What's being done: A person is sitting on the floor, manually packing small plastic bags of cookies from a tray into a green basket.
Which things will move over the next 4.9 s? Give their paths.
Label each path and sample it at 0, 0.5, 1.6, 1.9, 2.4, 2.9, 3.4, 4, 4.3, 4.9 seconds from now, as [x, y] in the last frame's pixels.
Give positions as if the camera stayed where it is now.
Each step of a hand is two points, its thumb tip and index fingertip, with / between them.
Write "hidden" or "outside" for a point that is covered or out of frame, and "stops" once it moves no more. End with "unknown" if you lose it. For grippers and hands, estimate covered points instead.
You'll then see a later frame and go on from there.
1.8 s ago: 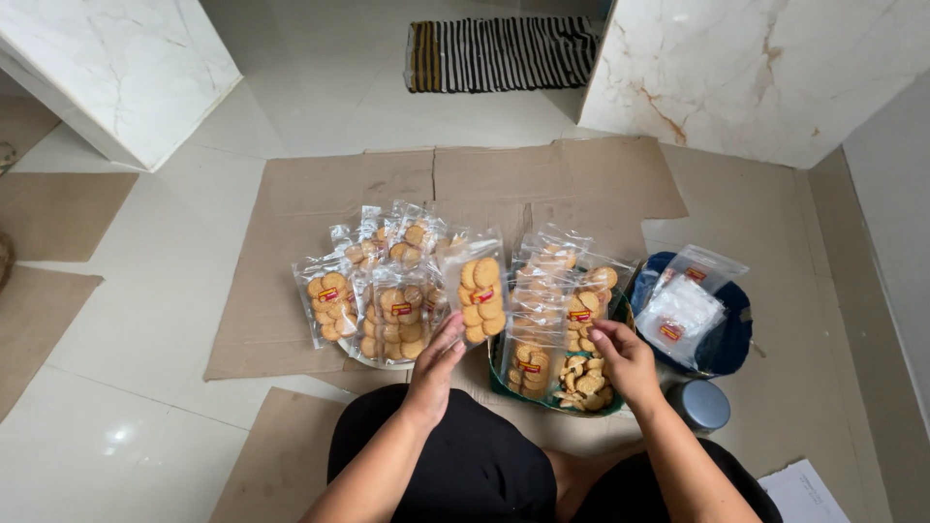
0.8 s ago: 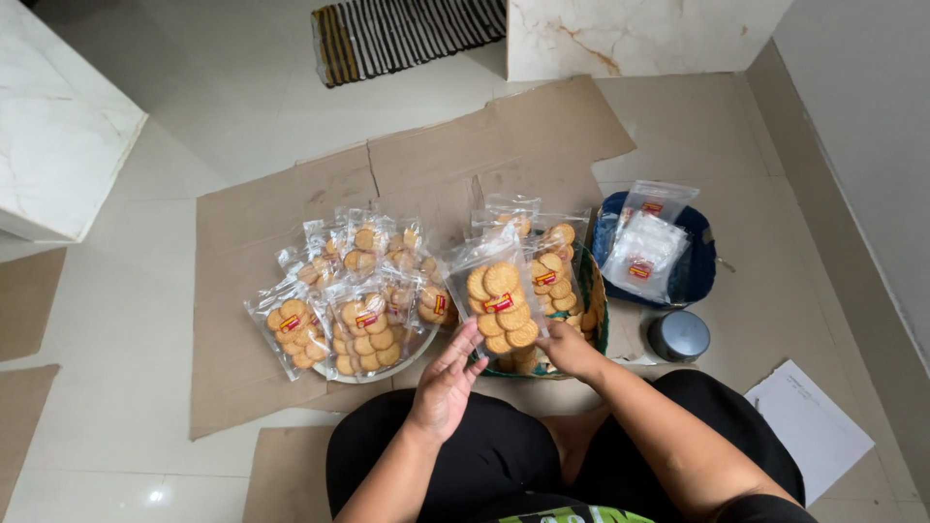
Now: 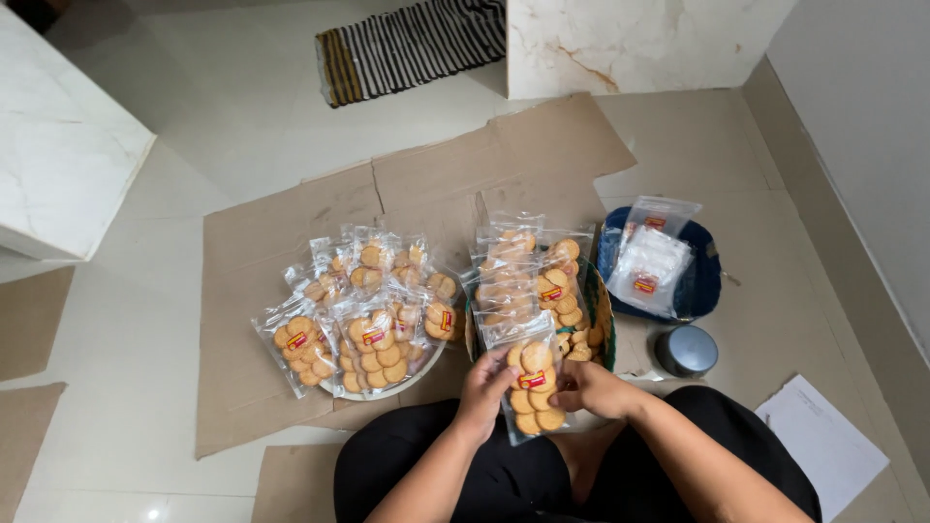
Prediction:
clear bag of cookies: [532, 385] [551, 419] [548, 390] [553, 395] [549, 398] [551, 399] [550, 400] [548, 407] [549, 401] [547, 398]
left hand: [514, 373]/[517, 350] [524, 377]/[532, 384] [520, 366]/[521, 372] [523, 376]/[531, 374] [516, 367]/[526, 364] [519, 369]/[529, 369] [520, 369]/[528, 367] [525, 375]/[530, 373] [517, 366]/[524, 371] [516, 366]/[516, 374]
right hand: [556, 402]/[554, 393] [544, 366]/[539, 369] [563, 353]/[565, 368] [568, 359]/[570, 363] [549, 357]/[554, 361] [548, 357]/[553, 359] [558, 352]/[555, 362] [543, 366]/[542, 360] [556, 351]/[551, 362] [555, 353]/[549, 358]

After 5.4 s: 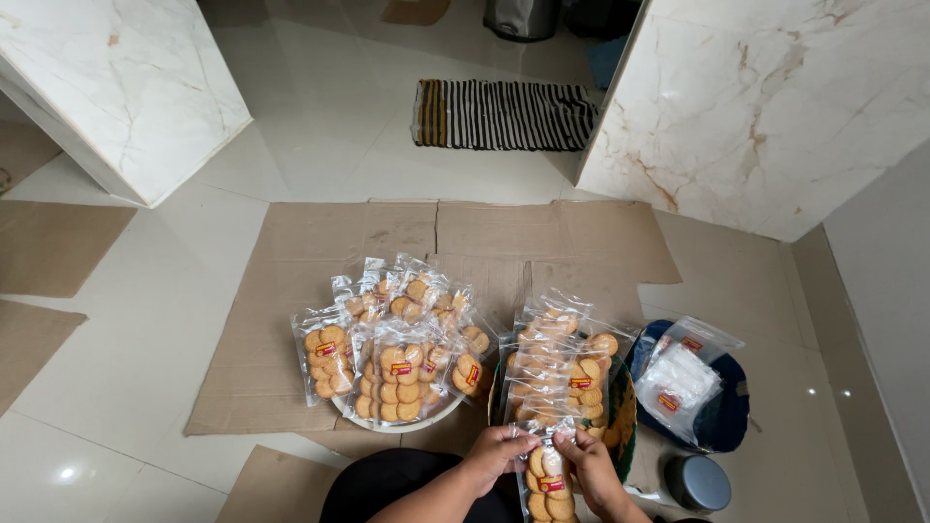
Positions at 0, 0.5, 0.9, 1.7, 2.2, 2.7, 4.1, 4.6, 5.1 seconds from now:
clear bag of cookies: [549, 484] [542, 471] [537, 463] [548, 482] outside [533, 522] [533, 503] stops
left hand: [532, 441]/[538, 444] [529, 439]/[530, 443] [517, 442]/[528, 442] [523, 440]/[536, 440] [510, 452]/[517, 450] [513, 460]/[517, 460] [509, 446]/[510, 449] [513, 442]/[513, 446] [505, 436]/[516, 438]
right hand: [558, 439]/[548, 432] [554, 434]/[545, 434] [552, 434]/[543, 432] [549, 444]/[551, 439] [542, 460]/[544, 463] [538, 460]/[547, 459] [545, 447]/[550, 449] [552, 438]/[547, 447] [557, 434]/[552, 447]

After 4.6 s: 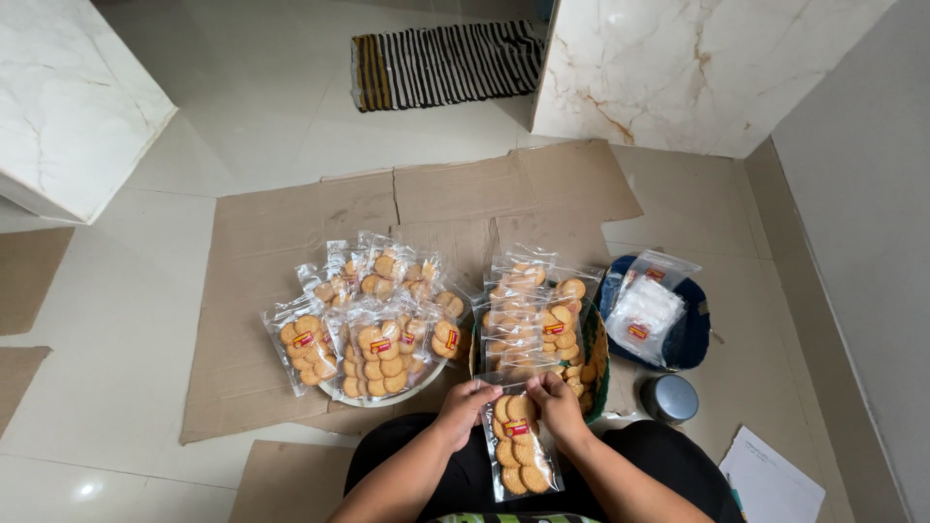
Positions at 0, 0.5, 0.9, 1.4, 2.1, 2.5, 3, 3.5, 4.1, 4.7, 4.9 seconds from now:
right hand: [531, 381]/[528, 389] [536, 377]/[533, 388] [535, 379]/[533, 390] [533, 380]/[532, 389] [532, 380]/[531, 389] [516, 393]/[519, 393] [531, 381]/[531, 391] [515, 396]/[519, 391] [529, 382]/[529, 393] [522, 389]/[528, 393] [516, 395]/[528, 395]

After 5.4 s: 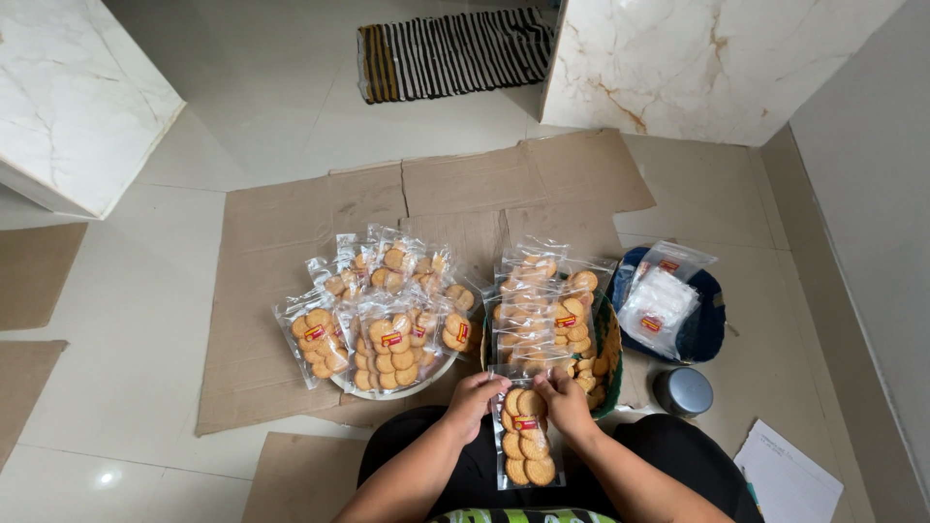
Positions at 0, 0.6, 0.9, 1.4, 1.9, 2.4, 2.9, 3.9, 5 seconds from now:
clear bag of cookies: [527, 433] [534, 433] [536, 438] [528, 430] [537, 431] [537, 428] [640, 321] [582, 314] [581, 326]
left hand: [505, 383]/[510, 385] [506, 387]/[504, 391] [510, 390]/[508, 394] [499, 379]/[502, 383] [505, 384]/[504, 387] [508, 385]/[507, 388] [498, 367]/[501, 377] [495, 366]/[498, 371] [449, 356]/[440, 335]
right hand: [539, 379]/[536, 387] [538, 377]/[540, 384] [530, 384]/[537, 384] [545, 373]/[540, 386] [539, 378]/[542, 381] [547, 373]/[546, 382] [701, 318]/[692, 314] [598, 313]/[611, 292] [584, 377]/[582, 370]

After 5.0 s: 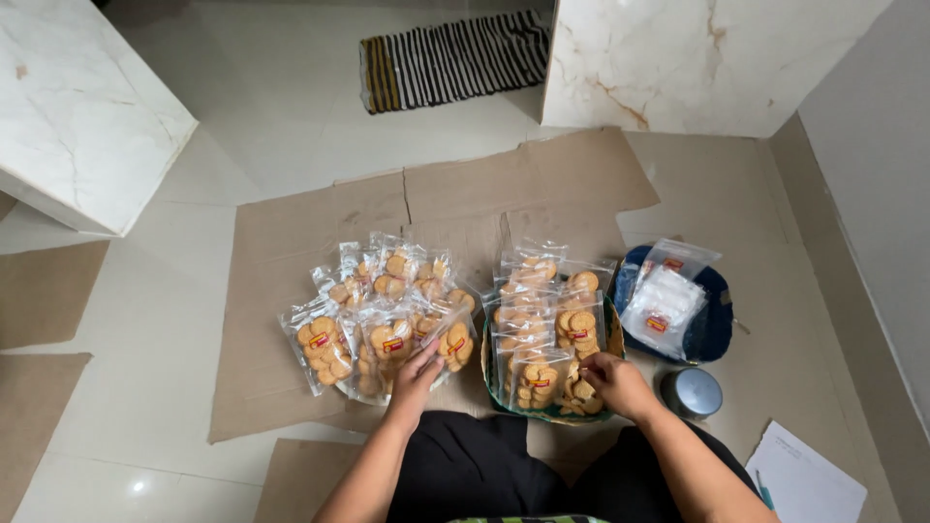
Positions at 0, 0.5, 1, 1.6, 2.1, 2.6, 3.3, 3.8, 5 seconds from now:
clear bag of cookies: [453, 343] [539, 398] [542, 409] [532, 418] [527, 422] [540, 419] [533, 423] [539, 415] [543, 426]
left hand: [446, 358]/[438, 338] [491, 369]/[505, 352] [502, 379]/[506, 370] [500, 367]/[511, 380] [499, 368]/[512, 376] [505, 379]/[511, 377] [503, 374]/[509, 377] [507, 380]/[511, 380] [510, 389]/[521, 385]
right hand: [584, 378]/[582, 370] [542, 383]/[531, 371] [535, 394]/[528, 364] [533, 368]/[528, 373] [528, 370]/[522, 372] [536, 362]/[531, 370] [528, 369]/[521, 376] [540, 356]/[542, 374] [525, 391]/[537, 379]

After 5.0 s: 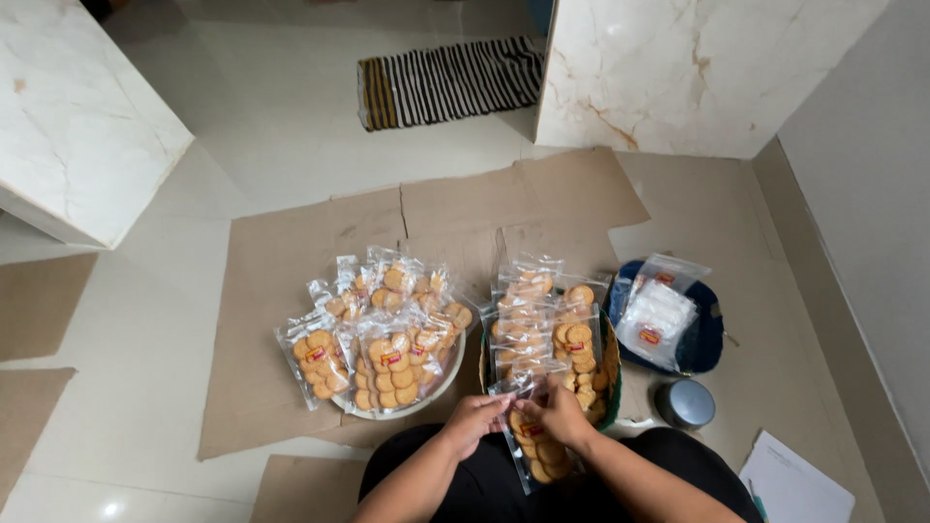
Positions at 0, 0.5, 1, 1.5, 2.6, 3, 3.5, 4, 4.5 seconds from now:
right hand: [521, 405]/[533, 393] [518, 394]/[524, 397] [522, 386]/[529, 392] [531, 395]/[528, 394] [540, 384]/[535, 389] [533, 395]/[534, 395] [546, 384]/[542, 388] [525, 404]/[526, 402] [531, 396]/[532, 398]

